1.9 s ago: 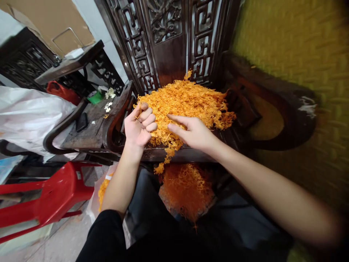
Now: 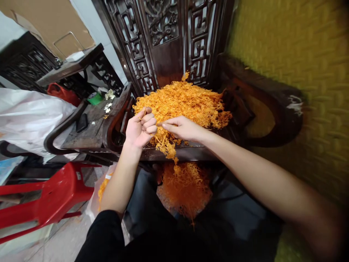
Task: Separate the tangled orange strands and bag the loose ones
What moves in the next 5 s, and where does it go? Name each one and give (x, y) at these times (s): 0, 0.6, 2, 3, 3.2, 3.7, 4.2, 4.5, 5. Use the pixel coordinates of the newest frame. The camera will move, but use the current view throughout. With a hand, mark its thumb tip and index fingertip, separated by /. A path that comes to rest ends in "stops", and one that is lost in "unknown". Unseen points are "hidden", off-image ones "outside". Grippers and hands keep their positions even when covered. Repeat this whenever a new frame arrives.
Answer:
branched orange sprig: (165, 140) (158, 139) (167, 131) (164, 107) (150, 121) (155, 122) (149, 115) (154, 117) (154, 120)
left hand: (145, 108)/(146, 111) (147, 103)/(148, 105) (166, 121)/(167, 109) (167, 121)/(161, 115) (153, 113)/(147, 113) (160, 117)/(156, 106) (162, 124)/(156, 112) (158, 117)/(150, 112) (166, 120)/(161, 118)
right hand: (161, 125)/(163, 130) (157, 132)/(157, 125) (166, 118)/(164, 117) (188, 95)/(191, 99) (204, 83)/(209, 85) (172, 109)/(174, 117) (199, 85)/(191, 101) (173, 111)/(170, 111) (165, 118)/(165, 119)

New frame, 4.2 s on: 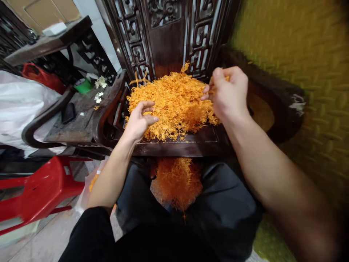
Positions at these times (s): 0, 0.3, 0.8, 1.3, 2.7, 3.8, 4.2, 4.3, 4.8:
branched orange sprig: (146, 109) (151, 111) (152, 115) (152, 113) (125, 104) (148, 115) (161, 116) (161, 119) (147, 107)
left hand: (160, 120)/(155, 106) (157, 111)/(148, 106) (166, 115)/(160, 113) (162, 114)/(159, 112) (133, 104)/(129, 103) (156, 103)/(162, 104) (173, 111)/(175, 111) (173, 109)/(174, 109) (147, 93)/(149, 94)
right hand: (204, 79)/(193, 95) (174, 107)/(169, 106) (164, 114)/(163, 115) (162, 117)/(160, 113) (162, 115)/(167, 123) (171, 129)/(169, 131) (168, 114)/(172, 128) (165, 117)/(172, 130) (169, 134)/(163, 128)

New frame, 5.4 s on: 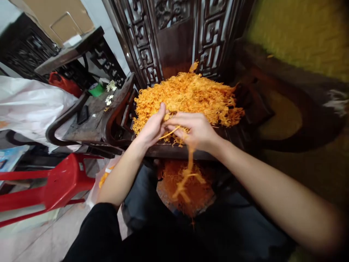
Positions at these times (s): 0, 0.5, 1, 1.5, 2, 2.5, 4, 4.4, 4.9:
tangled orange sprig: hidden (152, 121) (164, 126) (162, 127) (161, 131) (152, 119) (172, 131) (168, 131) (169, 129)
left hand: (166, 106)/(173, 116) (152, 107)/(147, 107) (181, 123)/(172, 119) (175, 131)/(170, 122) (175, 140)/(166, 129) (166, 110)/(150, 112) (177, 116)/(173, 127) (170, 115)/(166, 119) (177, 125)/(166, 114)
right hand: (170, 131)/(162, 130) (179, 124)/(177, 120) (175, 114)/(178, 118) (202, 99)/(206, 99) (189, 98)/(195, 106) (162, 127)/(170, 133) (183, 108)/(182, 110) (193, 104)/(187, 99) (171, 116)/(171, 122)

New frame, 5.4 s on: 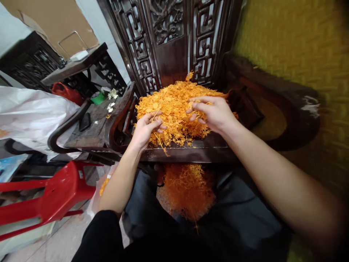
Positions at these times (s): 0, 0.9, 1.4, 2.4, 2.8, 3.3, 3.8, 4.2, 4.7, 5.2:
tangled orange sprig: (162, 131) (166, 136) (175, 133) (176, 145) (173, 145) (172, 147) (159, 148) (168, 135) (162, 139) (158, 129)
handful of loose orange strands: hidden hidden hidden hidden hidden hidden (234, 93) (231, 90) (229, 86) hidden
left hand: (163, 121)/(161, 114) (178, 133)/(169, 128) (183, 134)/(179, 129) (183, 145)/(171, 153) (177, 146)/(166, 152) (172, 148)/(162, 152) (166, 142)/(151, 146) (170, 131)/(154, 138) (164, 128)/(149, 130) (161, 120)/(150, 126)
right hand: (194, 105)/(191, 102) (209, 90)/(211, 95) (179, 121)/(180, 126) (178, 137)/(175, 136) (184, 128)/(180, 124) (180, 139)/(176, 136) (226, 74)/(218, 85) (173, 126)/(171, 122) (224, 81)/(224, 87) (163, 130)/(175, 136)

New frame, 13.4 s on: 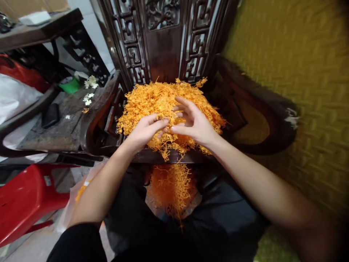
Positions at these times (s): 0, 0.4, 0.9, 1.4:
small clump of orange strands: (165, 135) (175, 140) (161, 142) (148, 141)
left hand: (169, 121)/(168, 128) (180, 120)/(170, 135) (172, 127)/(165, 135) (154, 124)/(150, 132)
right hand: (171, 130)/(174, 98) (169, 136)/(168, 106) (187, 115)/(183, 115) (192, 120)/(184, 114)

